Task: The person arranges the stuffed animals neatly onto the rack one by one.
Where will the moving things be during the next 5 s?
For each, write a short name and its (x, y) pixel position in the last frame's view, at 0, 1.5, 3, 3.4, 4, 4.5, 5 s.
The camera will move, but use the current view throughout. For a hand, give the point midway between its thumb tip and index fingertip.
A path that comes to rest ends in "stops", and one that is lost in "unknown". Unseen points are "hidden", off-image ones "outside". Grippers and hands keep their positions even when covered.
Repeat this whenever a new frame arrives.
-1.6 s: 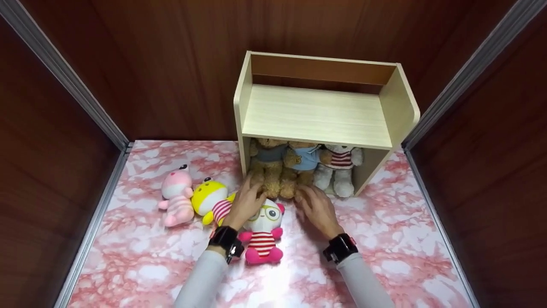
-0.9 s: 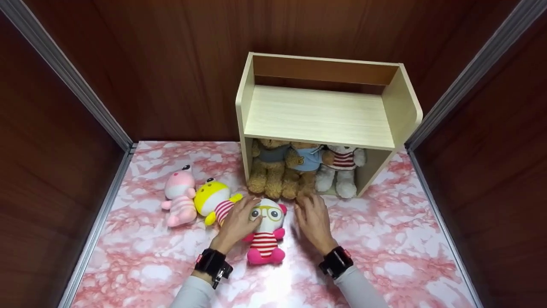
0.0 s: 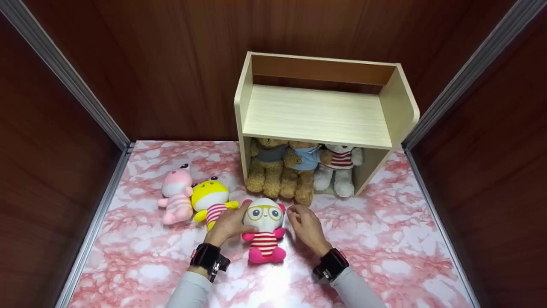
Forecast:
white and pink plush panda with yellow glasses: (264, 229) (278, 214) (349, 162) (369, 121) (370, 88) (369, 81) (368, 78)
left hand: (259, 212) (274, 190) (251, 193) (248, 195) (245, 198) (241, 197) (238, 197)
right hand: (292, 208) (290, 208) (363, 155) (381, 117) (382, 87) (382, 76) (382, 74)

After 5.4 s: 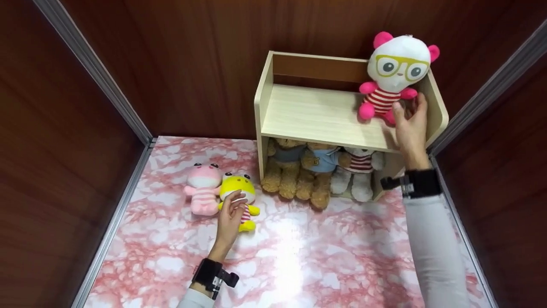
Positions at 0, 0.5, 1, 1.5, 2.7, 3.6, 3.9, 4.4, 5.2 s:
yellow plush frog in striped shirt: (238, 200) (238, 200) (241, 201) (242, 201) (271, 194) (299, 190) (301, 190) (329, 175) (352, 113)
left hand: (247, 195) (242, 185) (242, 175) (245, 182) (273, 179) (303, 177) (305, 179) (268, 176) (251, 182)
right hand: (415, 95) (414, 122) (412, 156) (399, 176) (351, 188) (310, 197) (311, 196) (339, 181) (361, 124)

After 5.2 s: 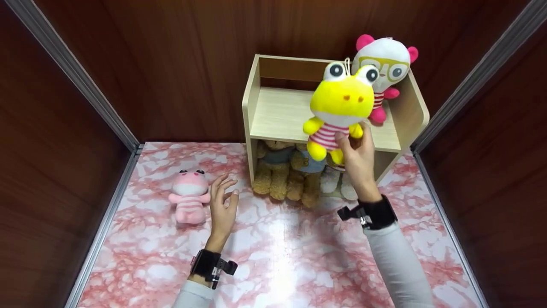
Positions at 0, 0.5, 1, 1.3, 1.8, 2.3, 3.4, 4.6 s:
yellow plush frog in striped shirt: (338, 113) (337, 92) (327, 81) (327, 81) (331, 78) stops
left hand: (242, 184) (241, 186) (241, 187) (240, 189) (240, 190) (237, 190) (224, 187) (179, 191)
right hand: (347, 124) (346, 103) (339, 90) (339, 89) (344, 86) (349, 89) (375, 139) (378, 182)

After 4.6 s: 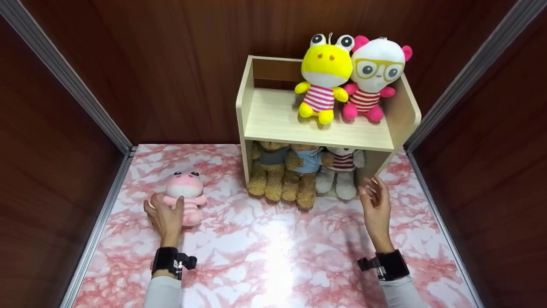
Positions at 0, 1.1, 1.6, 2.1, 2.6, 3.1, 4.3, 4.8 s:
pink plush frog: (185, 198) (186, 195) (201, 191) (233, 194) (260, 199) (273, 200) (284, 161) (287, 126)
left hand: (173, 194) (188, 203) (204, 197) (235, 200) (257, 208) (266, 207) (263, 183) (242, 195)
right hand: (372, 181) (365, 183) (350, 187) (326, 190) (298, 194) (292, 188) (294, 178) (294, 147)

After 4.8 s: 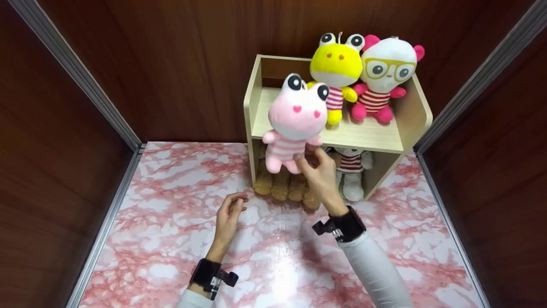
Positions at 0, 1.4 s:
pink plush frog: (295, 126) (283, 73)
left hand: (248, 194) (240, 205)
right hand: (302, 147) (293, 96)

